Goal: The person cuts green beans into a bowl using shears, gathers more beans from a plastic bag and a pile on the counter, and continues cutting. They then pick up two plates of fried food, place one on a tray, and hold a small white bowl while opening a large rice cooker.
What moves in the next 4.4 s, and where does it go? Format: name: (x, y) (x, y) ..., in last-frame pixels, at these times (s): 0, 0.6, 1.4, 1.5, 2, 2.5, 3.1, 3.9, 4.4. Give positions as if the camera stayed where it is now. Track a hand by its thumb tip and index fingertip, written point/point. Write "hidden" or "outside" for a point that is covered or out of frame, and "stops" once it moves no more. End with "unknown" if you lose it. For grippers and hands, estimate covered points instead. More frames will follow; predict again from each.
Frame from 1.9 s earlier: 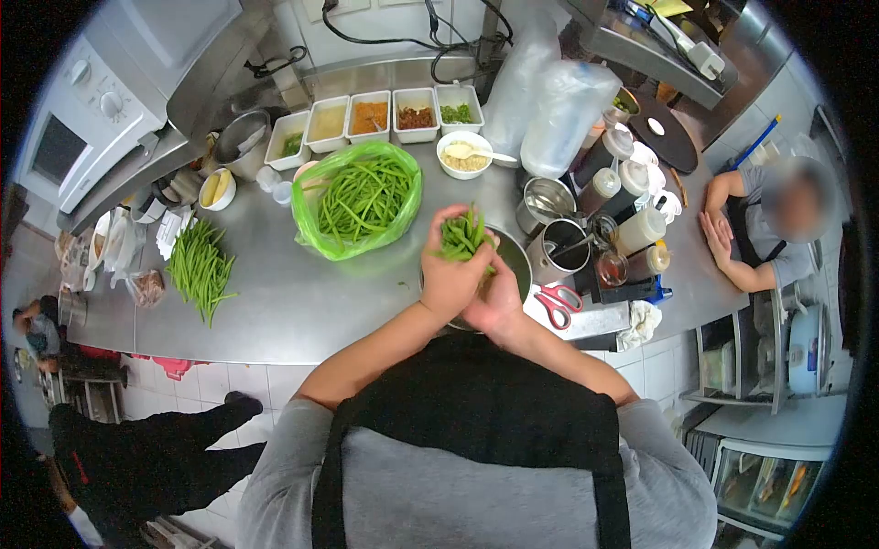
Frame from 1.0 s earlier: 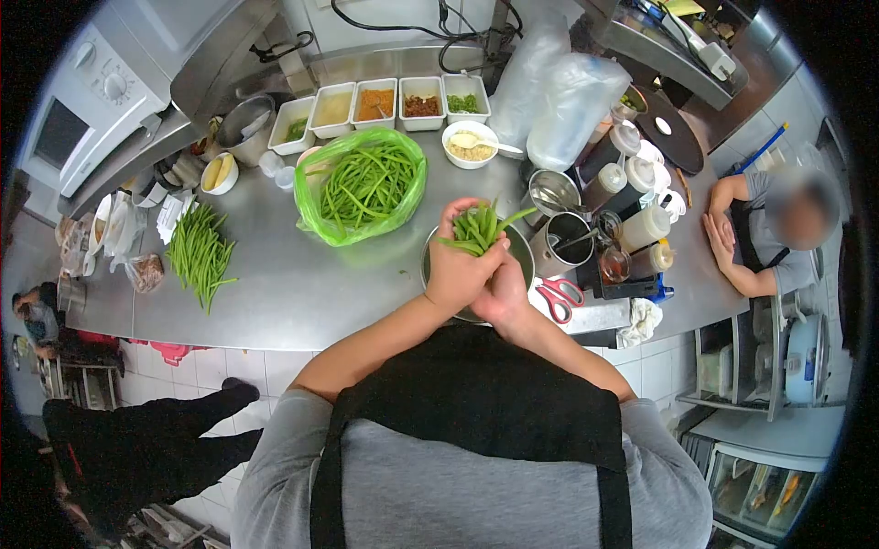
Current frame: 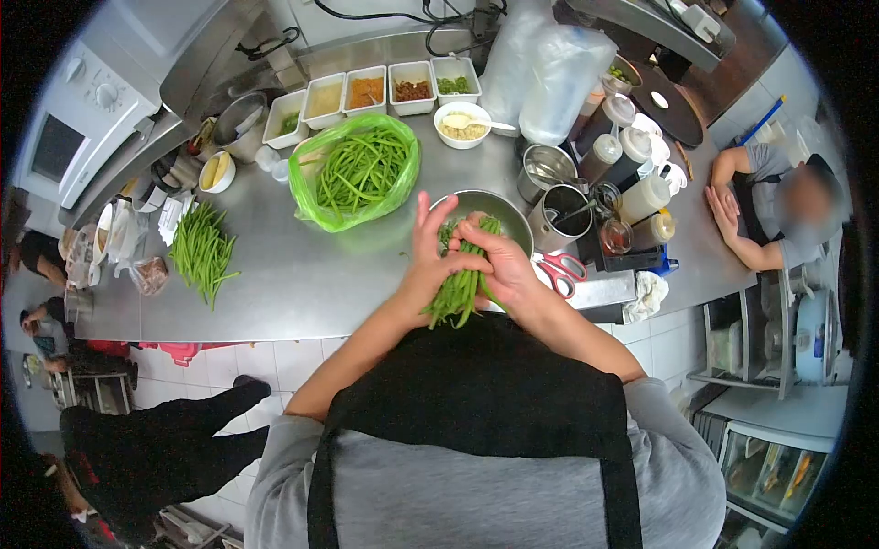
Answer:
bunch of green beans: (463, 274) (468, 283) (456, 289) (450, 286) (427, 256) (445, 251) (444, 251) (435, 256) (439, 259)
red-handled kitchen shears: (554, 268) (554, 268) (554, 267) (552, 272) (580, 313) (527, 291) (525, 291) (533, 289) (521, 293)
left hand: (481, 290)/(484, 266) (486, 309)/(492, 283) (471, 302)/(473, 286) (467, 291)/(467, 283) (449, 259)/(442, 253) (464, 261)/(457, 251) (462, 260)/(457, 254) (455, 266)/(450, 257) (459, 274)/(454, 265)
right hand: (468, 228)/(470, 224) (455, 252)/(458, 232) (564, 285)/(568, 268) (562, 288)/(569, 269) (589, 337)/(593, 331) (535, 315)/(544, 317) (534, 317)/(539, 316) (549, 318)/(555, 314) (537, 321)/(546, 317)

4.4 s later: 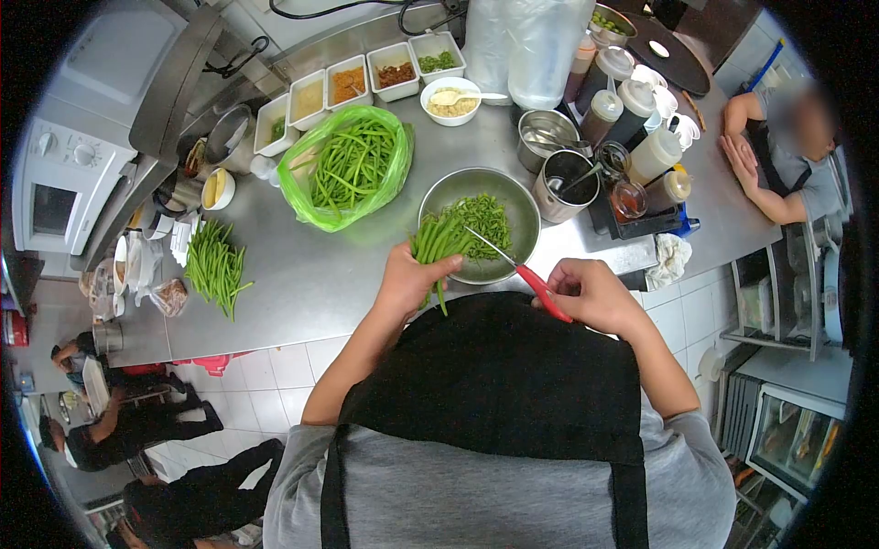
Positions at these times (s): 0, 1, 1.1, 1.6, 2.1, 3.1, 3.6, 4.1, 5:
left hand: (460, 260)/(454, 251) (463, 271)/(459, 265) (461, 272)/(457, 265) (458, 272)/(453, 258) (462, 278)/(458, 262) (462, 266)/(456, 258) (470, 276)/(463, 268) (471, 276)/(461, 267) (463, 277)/(461, 261)
right hand: (546, 303)/(556, 297) (529, 299)/(545, 297) (534, 301)/(548, 298) (559, 315)/(562, 307) (554, 311)/(555, 303) (557, 319)/(570, 302) (544, 316)/(559, 302) (542, 309)/(551, 302) (556, 307)/(567, 299)

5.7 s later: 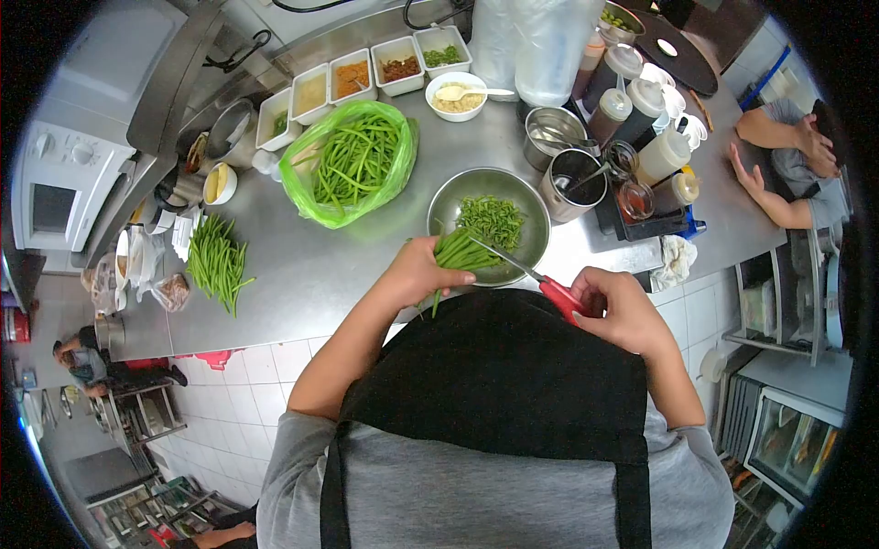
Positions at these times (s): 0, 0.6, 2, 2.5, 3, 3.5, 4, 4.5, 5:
bunch of green beans: (457, 255) (465, 262) (449, 240) (446, 243) (447, 239) (446, 239) (451, 242) (451, 244) (417, 240)
red-handled kitchen shears: (547, 284) (537, 280) (528, 285) (530, 284) (527, 288) (528, 283) (534, 276) (558, 284) (570, 262)
left hand: (471, 280)/(465, 270) (471, 287)/(470, 275) (475, 256)/(468, 236) (476, 257)/(472, 236) (476, 258)/(456, 209) (475, 255)/(455, 208) (466, 252)/(458, 210) (443, 258)/(450, 217) (437, 242)/(440, 223)
right hand: (576, 318)/(581, 304) (564, 311)/(566, 294) (552, 320)/(560, 309) (552, 322)/(562, 308) (552, 323)/(561, 312) (555, 319)/(560, 309) (553, 312)/(562, 304) (583, 309)/(591, 305) (588, 276)/(592, 264)

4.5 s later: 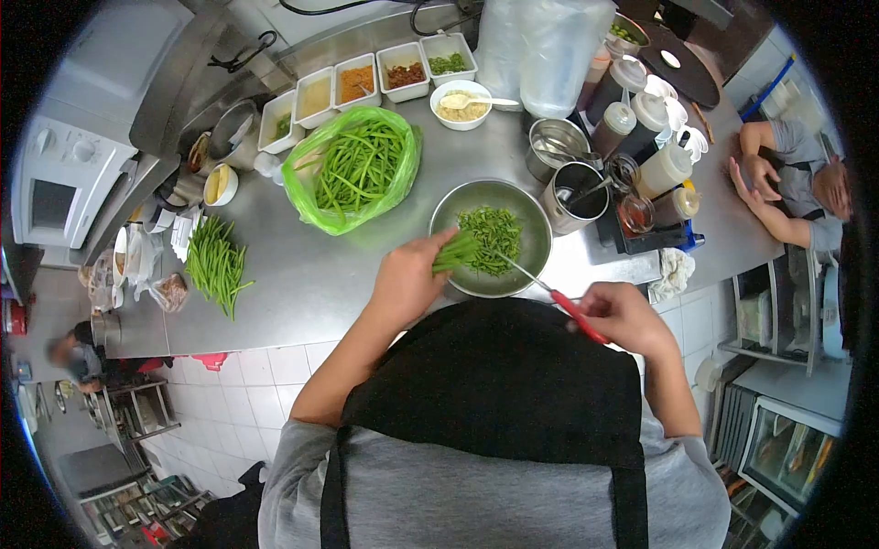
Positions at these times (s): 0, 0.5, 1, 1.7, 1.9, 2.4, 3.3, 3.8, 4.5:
bunch of green beans: (453, 255) (420, 251) (475, 286) (481, 209) (492, 213) (483, 196) (497, 206) stops
red-handled kitchen shears: (559, 298) (571, 275) (569, 270) (565, 262) stops
left hand: (445, 269)/(453, 228) (440, 253)/(443, 234) (495, 295)/(511, 272) (506, 221)/(481, 187) (510, 224)/(483, 187) (507, 210)/(473, 165) (520, 221)/(497, 177) (513, 224)/(496, 186) (513, 222)/(499, 192)
right hand: (583, 322)/(591, 318) (588, 288)/(591, 277) (463, 240)/(440, 245) (494, 195)/(469, 184) (504, 198)/(481, 194) (499, 205)/(471, 194) (495, 202)/(466, 192) unknown

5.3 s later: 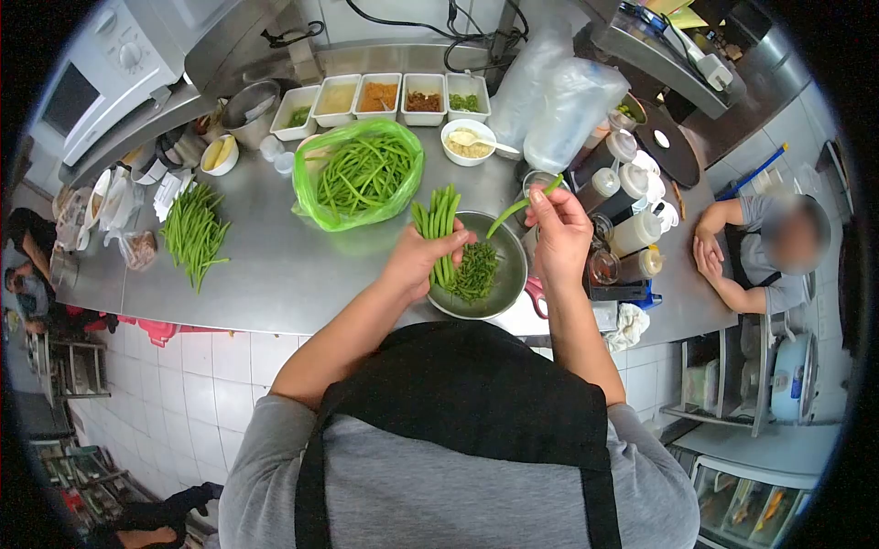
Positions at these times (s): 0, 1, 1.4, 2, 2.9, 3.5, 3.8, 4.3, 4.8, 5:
bunch of green beans: (439, 233) (438, 226) (444, 221) (216, 252) (469, 216) (474, 223) (486, 228) (483, 223) (468, 287) (475, 286)
single green bean: (523, 205) (481, 253) (549, 216) hidden hidden hidden hidden hidden hidden hidden
left hand: (465, 236)/(462, 229) (473, 233)/(458, 215) (460, 239)/(452, 220) (232, 250)/(228, 250) (498, 231)/(472, 185) (500, 234)/(484, 202) (504, 240)/(489, 205) (504, 242)/(492, 220) (487, 294)/(485, 272) (464, 338)/(476, 246)
right hand: (536, 194)/(536, 190) (484, 244)/(480, 249) (554, 214)/(557, 207) (478, 253)/(475, 230) (484, 223)/(457, 212) (486, 229)/(468, 216) (490, 222)/(467, 208) (504, 225)/(472, 212) (485, 223)/(484, 233) (476, 234)/(488, 241)

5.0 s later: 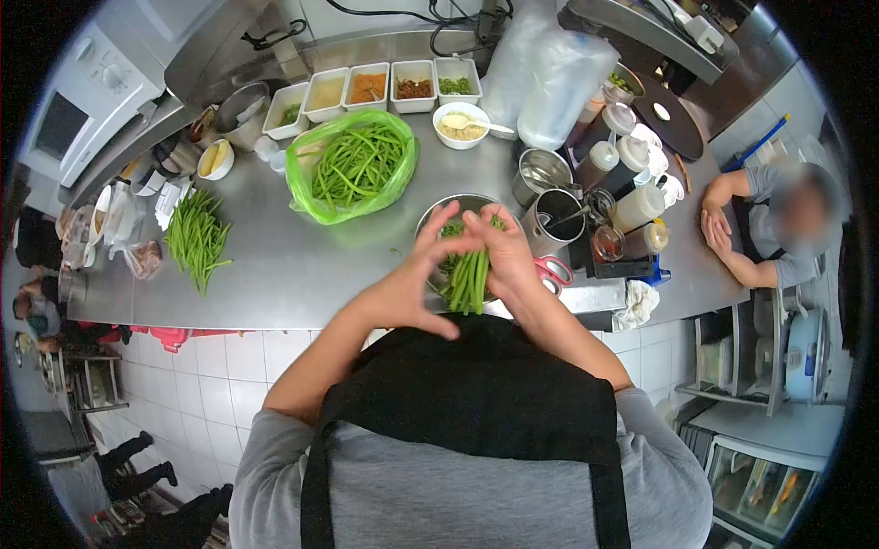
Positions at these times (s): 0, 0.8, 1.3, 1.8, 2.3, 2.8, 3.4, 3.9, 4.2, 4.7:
bunch of green beans: (471, 269) (446, 264) (437, 250) (428, 246) (445, 249) (450, 254) (435, 257) (455, 256) (442, 261) (437, 267)
red-handled kitchen shears: (549, 272) (541, 269) (550, 279) (572, 329) (515, 303) (518, 308) (518, 301) (509, 299) (531, 304) (519, 303)
left hand: (460, 322)/(467, 227) (464, 265)/(468, 263) (451, 251)/(451, 255) (442, 240)/(442, 247) (458, 251)/(454, 256) (462, 263)/(457, 266) (454, 256)/(453, 269) (461, 267)/(452, 272) (457, 263)/(456, 272) (462, 265)/(460, 275)
right hand: (468, 216)/(482, 222) (544, 275)/(543, 269) (559, 299)/(568, 281) (579, 352)/(584, 344) (515, 326)/(526, 322) (524, 330)/(534, 328) (535, 331)/(543, 325) (516, 326)/(531, 327) (544, 339)/(555, 332) (530, 335)/(544, 323)

